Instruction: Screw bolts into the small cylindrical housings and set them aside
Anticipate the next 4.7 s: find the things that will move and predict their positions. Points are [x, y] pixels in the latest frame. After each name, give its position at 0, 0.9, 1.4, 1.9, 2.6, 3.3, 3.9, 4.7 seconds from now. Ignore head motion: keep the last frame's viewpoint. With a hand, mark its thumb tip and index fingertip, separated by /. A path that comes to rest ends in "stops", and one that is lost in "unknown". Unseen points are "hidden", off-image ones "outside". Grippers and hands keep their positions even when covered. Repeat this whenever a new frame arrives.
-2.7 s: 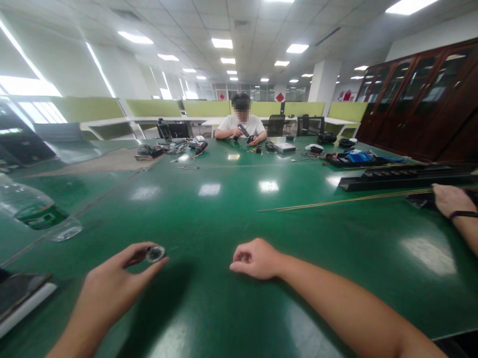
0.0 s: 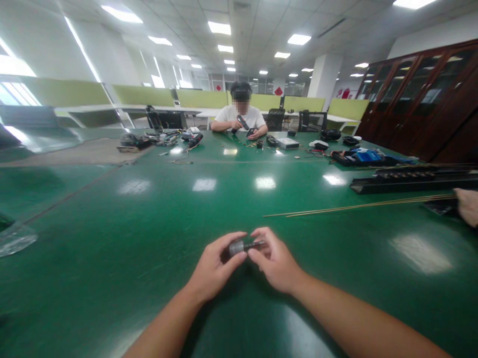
left hand: [246, 253]/[246, 237] [248, 253]/[245, 246] [248, 253]/[244, 246] [247, 253]/[243, 245] [246, 252]/[241, 245] [244, 249]/[239, 242] [242, 247]/[237, 240] [240, 243]/[235, 238]
right hand: [250, 253]/[251, 239] [250, 251]/[249, 250] [251, 251]/[250, 250] [249, 252]/[250, 250] [250, 250]/[251, 250] [252, 245]/[253, 251] [254, 242]/[254, 248] [258, 235]/[262, 254]

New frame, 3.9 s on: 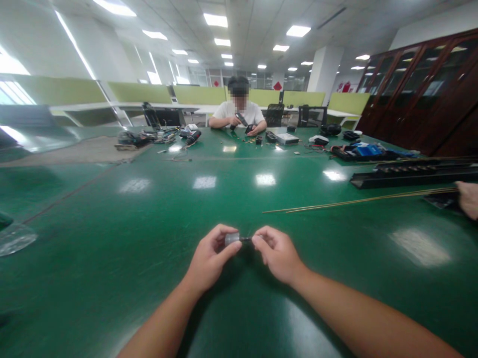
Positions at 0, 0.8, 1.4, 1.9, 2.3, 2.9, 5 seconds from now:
small metal cylindrical housing with bolt: [233, 239] [230, 237] [212, 224] [196, 240] [127, 307] outside hidden
left hand: [241, 243]/[236, 236] [239, 240]/[234, 234] [219, 225]/[209, 224] [214, 245]/[200, 232] unknown
right hand: [253, 238]/[254, 244] [257, 231]/[262, 250] [254, 233]/[260, 254] [250, 238]/[255, 255] [241, 255]/[250, 265] [238, 267]/[244, 270] [236, 297]/[241, 286]

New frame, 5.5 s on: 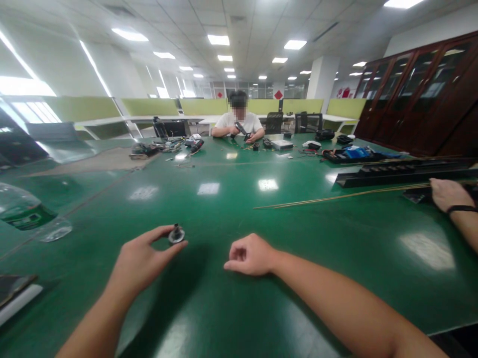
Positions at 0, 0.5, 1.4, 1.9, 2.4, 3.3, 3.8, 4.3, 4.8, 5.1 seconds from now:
small metal cylindrical housing with bolt: [176, 236] [225, 235] [226, 233] [228, 235] [227, 235] [227, 233] stops
left hand: [184, 241]/[178, 231] [230, 243]/[228, 234] [231, 240]/[231, 233] [235, 243]/[235, 235] [236, 242]/[235, 235] [234, 241]/[234, 231] [233, 240]/[233, 230] stops
right hand: [224, 270]/[232, 265] [227, 259]/[242, 260] [242, 243]/[239, 230] [240, 241]/[235, 234] [239, 241]/[238, 236] [238, 240]/[239, 238] [238, 237]/[240, 237] stops

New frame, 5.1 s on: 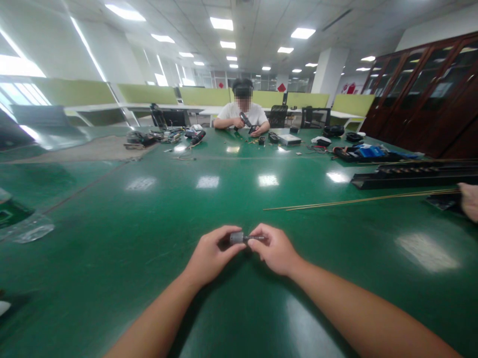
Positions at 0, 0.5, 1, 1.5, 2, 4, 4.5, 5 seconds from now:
small metal cylindrical housing with bolt: [237, 238] [236, 237] [235, 235] [233, 234] [231, 232] hidden hidden outside
right hand: [249, 242]/[251, 242] [250, 241]/[251, 241] [250, 240]/[252, 240] [252, 240]/[253, 239] [253, 238]/[254, 238] [243, 245]/[245, 248] [243, 248]/[245, 250] [240, 253]/[246, 266]

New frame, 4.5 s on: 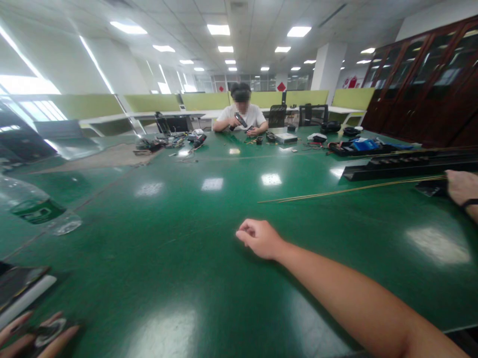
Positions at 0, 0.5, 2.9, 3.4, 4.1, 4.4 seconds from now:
small metal cylindrical housing with bolt: hidden [58, 328] hidden [231, 225] stops
right hand: [236, 235]/[239, 237] [233, 238]/[238, 249] [229, 251]/[232, 253] [239, 240]/[246, 242] [241, 238]/[247, 241] [243, 239]/[243, 234]

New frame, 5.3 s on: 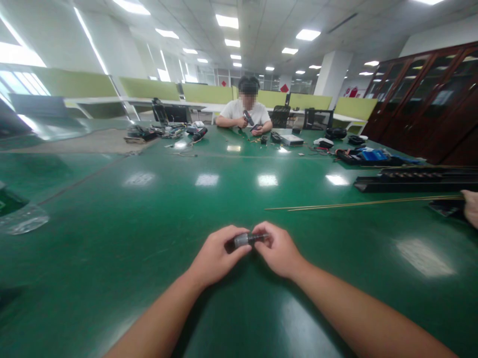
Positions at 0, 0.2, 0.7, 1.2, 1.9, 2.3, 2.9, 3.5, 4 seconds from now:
small metal cylindrical housing with bolt: [241, 240] [241, 240] [242, 240] [241, 239] [240, 237] [239, 237] [238, 236] [235, 233] [232, 232]
left hand: [249, 246]/[251, 236] [249, 247]/[251, 236] [249, 247]/[249, 236] [249, 246]/[248, 235] [248, 244]/[246, 232] [247, 243]/[245, 232] [245, 241]/[243, 230] [243, 237]/[240, 229] [241, 235]/[238, 227]

